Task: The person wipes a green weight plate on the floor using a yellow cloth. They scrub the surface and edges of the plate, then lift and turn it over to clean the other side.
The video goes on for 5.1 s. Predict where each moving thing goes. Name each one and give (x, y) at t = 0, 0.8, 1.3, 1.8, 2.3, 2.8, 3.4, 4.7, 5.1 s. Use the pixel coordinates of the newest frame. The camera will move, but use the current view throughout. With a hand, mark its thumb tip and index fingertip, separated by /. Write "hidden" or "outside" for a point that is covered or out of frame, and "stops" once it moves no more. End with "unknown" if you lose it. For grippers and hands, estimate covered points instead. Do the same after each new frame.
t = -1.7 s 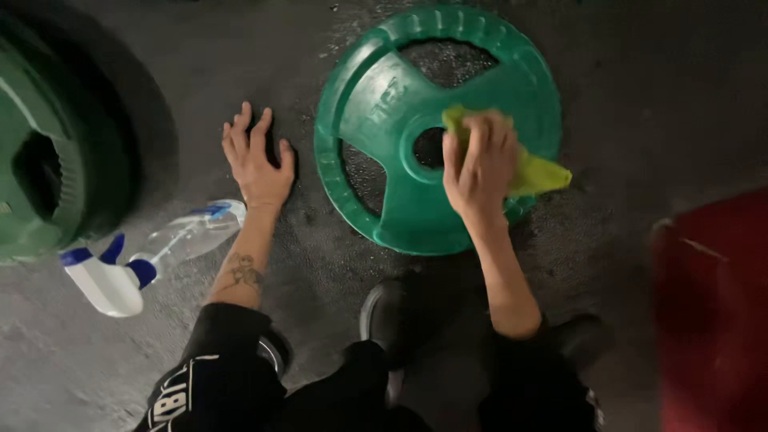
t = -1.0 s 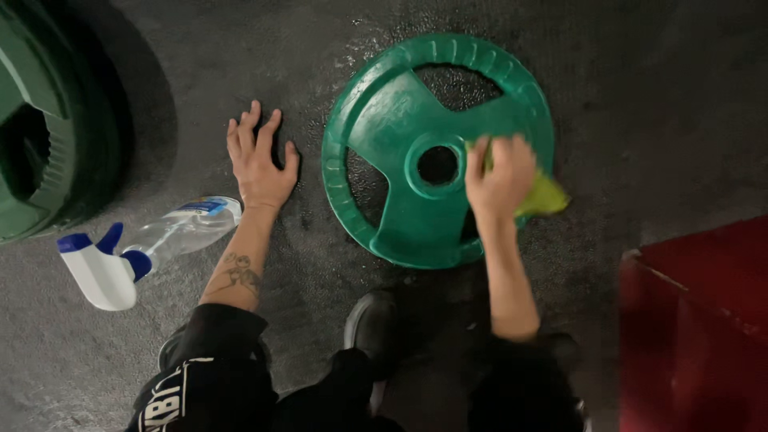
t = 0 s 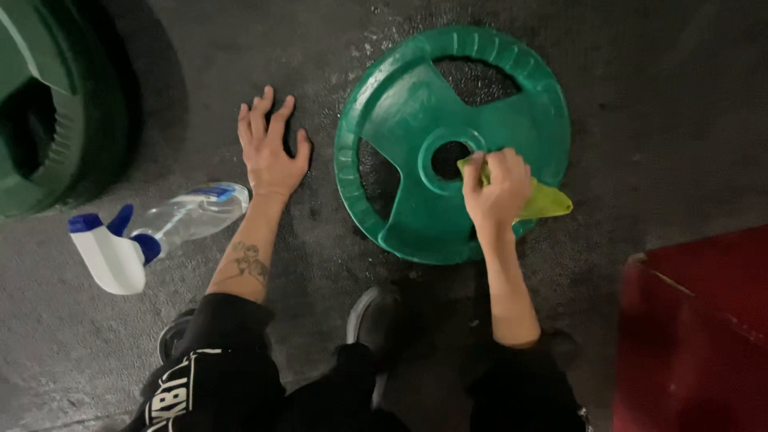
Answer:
yellow cloth: (526, 196) (510, 142) (459, 80) (450, 158) (411, 84) (416, 101) (445, 120) (451, 205) (462, 174)
right hand: (482, 149)/(484, 179) (448, 98)/(459, 124) (381, 48)/(401, 77) (374, 137)/(387, 156) (331, 48)/(350, 65) (331, 84)/(352, 108) (372, 100)/(383, 120) (387, 191)/(397, 207) (384, 137)/(394, 160)

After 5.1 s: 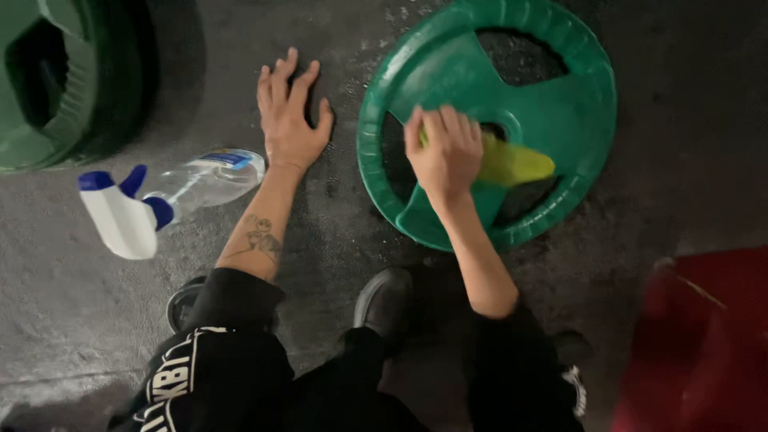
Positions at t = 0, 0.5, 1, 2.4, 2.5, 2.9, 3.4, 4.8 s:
yellow cloth: (497, 160) (485, 235) (529, 232) (610, 224) (632, 195) (660, 94) (602, 204) (509, 9)
right hand: (417, 113)/(425, 139) (406, 209)/(418, 231) (447, 197)/(454, 219) (576, 172)/(569, 191) (590, 141)/(585, 160) (615, 21)/(620, 19) (601, 163)/(591, 182) outside

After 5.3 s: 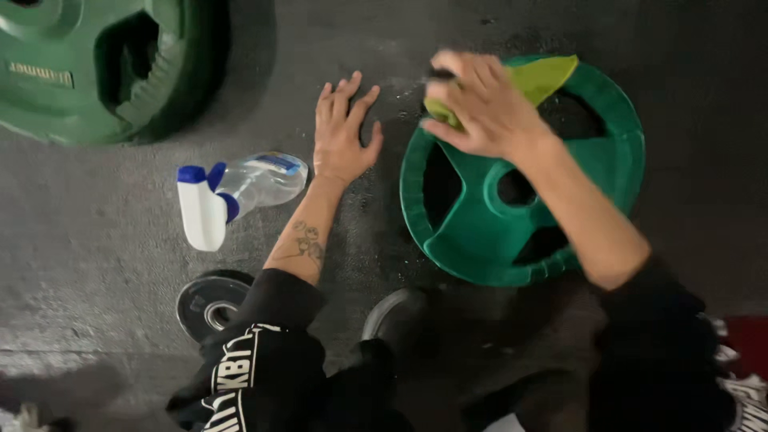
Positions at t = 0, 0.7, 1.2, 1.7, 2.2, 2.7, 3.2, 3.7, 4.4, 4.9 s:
bright green three-grip weight plate: (520, 176) (520, 176) (520, 176) (520, 176) (520, 176) (520, 176) (520, 176) (516, 168) (674, 254) (674, 159)
yellow cloth: (514, 86) (490, 110) (459, 159) (458, 228) (453, 173) (611, 336) (602, 318) stops
left hand: (378, 119)/(377, 90) (378, 118)/(375, 87) (378, 116)/(375, 85) (380, 114)/(377, 84) (378, 113)/(377, 85) (379, 116)/(391, 95) (427, 258)/(440, 219) (436, 253)/(433, 213) (642, 319)/(546, 269) outside/(643, 183)
right hand: (430, 117)/(440, 93) (409, 82)/(423, 99) (385, 134)/(399, 150) (396, 226)/(410, 244) (382, 150)/(396, 165) (542, 297)/(553, 302) (516, 275)/(522, 261) (499, 280)/(517, 250) outside outside

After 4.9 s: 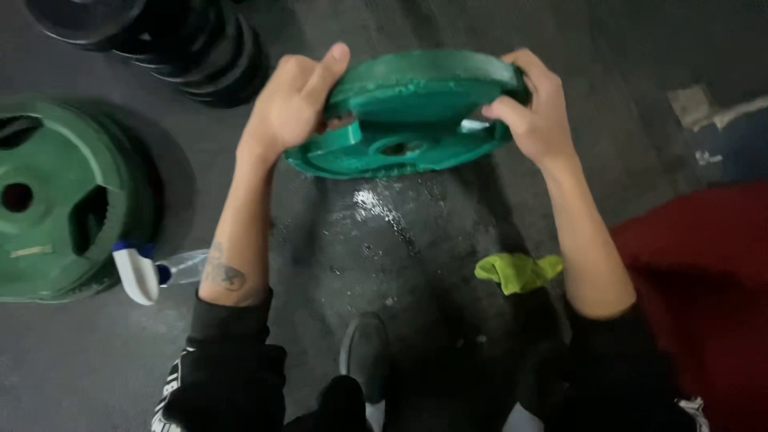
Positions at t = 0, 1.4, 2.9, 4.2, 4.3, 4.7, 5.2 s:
bright green three-grip weight plate: (408, 124) (403, 128) (406, 128) (404, 108) (409, 104) (401, 90) (392, 91)
left hand: (343, 46)/(326, 127) (339, 72)/(313, 140) (335, 71)/(315, 143) (331, 89)/(340, 50) (332, 78)/(329, 67) (321, 23)/(318, 37) (358, 42)/(316, 58)
right hand: (485, 106)/(493, 91) (479, 114)/(492, 92) (478, 115)/(495, 83) (476, 77)/(492, 56) (474, 69)/(489, 51) (468, 42)/(480, 27) (430, 59)/(462, 11)

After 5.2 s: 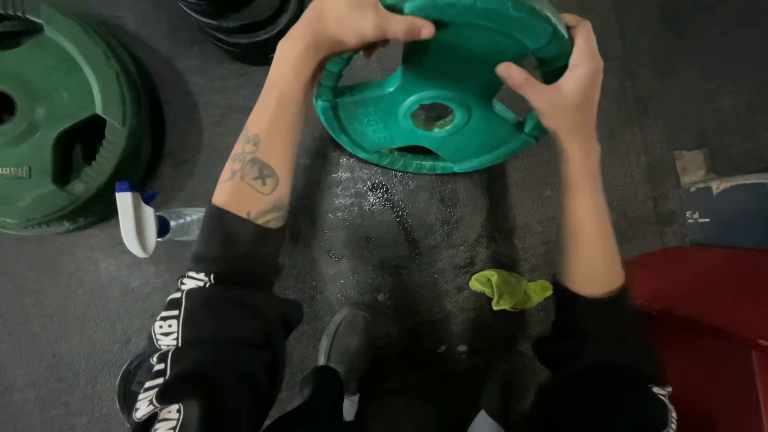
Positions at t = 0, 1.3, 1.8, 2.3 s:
right hand: (505, 66)/(549, 26) (508, 77)/(552, 42) (506, 76)/(552, 41) (516, 92)/(556, 57)

